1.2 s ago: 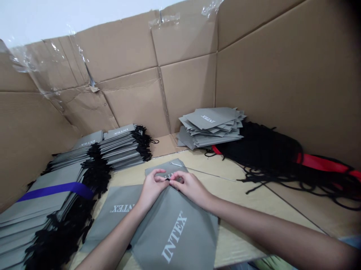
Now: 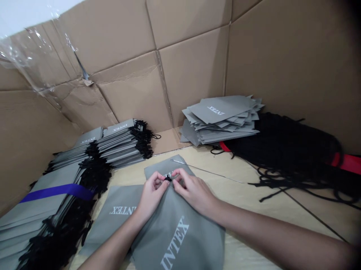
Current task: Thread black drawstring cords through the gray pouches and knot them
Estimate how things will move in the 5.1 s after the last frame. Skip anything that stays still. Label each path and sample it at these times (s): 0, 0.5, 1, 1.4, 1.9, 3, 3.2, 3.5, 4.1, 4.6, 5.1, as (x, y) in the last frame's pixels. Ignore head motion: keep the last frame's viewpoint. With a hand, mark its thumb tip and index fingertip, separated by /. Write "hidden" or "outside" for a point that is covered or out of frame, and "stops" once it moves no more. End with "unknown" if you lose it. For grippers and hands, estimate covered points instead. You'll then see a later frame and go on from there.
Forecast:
black drawstring cord: (169, 178) (174, 186) (175, 186) (173, 187) (176, 188) (175, 186) (174, 189) (176, 187) (175, 186) (176, 191) (174, 195)
left hand: (170, 181)/(164, 182) (176, 186)/(170, 187) (176, 187)/(176, 188) (177, 188)/(178, 189) (176, 189)/(176, 189) (173, 188)/(173, 192) (173, 189)/(175, 193) (174, 189)/(179, 190) (171, 185)/(177, 186) (174, 187)/(170, 197) (176, 193)/(167, 204)
right hand: (175, 181)/(173, 177) (175, 181)/(176, 189) (175, 180)/(178, 189) (174, 183)/(178, 190) (175, 178)/(179, 190) (176, 178)/(181, 187) (173, 185)/(182, 191) (174, 180)/(183, 189) (176, 180)/(187, 188) (174, 193)/(178, 197) (179, 197)/(186, 199)

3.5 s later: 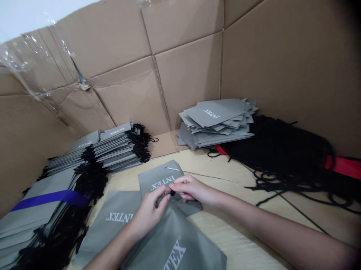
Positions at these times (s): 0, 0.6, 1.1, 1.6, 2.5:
black drawstring cord: (172, 193) (171, 192) (172, 196) (170, 201) (173, 206)
left hand: (170, 194)/(175, 196) (167, 190)/(173, 191) (169, 193)/(166, 203) (171, 199)/(163, 210) (176, 205)/(172, 221)
right hand: (169, 185)/(179, 194) (172, 186)/(183, 194) (170, 199)/(174, 203) (175, 203)/(181, 205) (181, 203)/(182, 209)

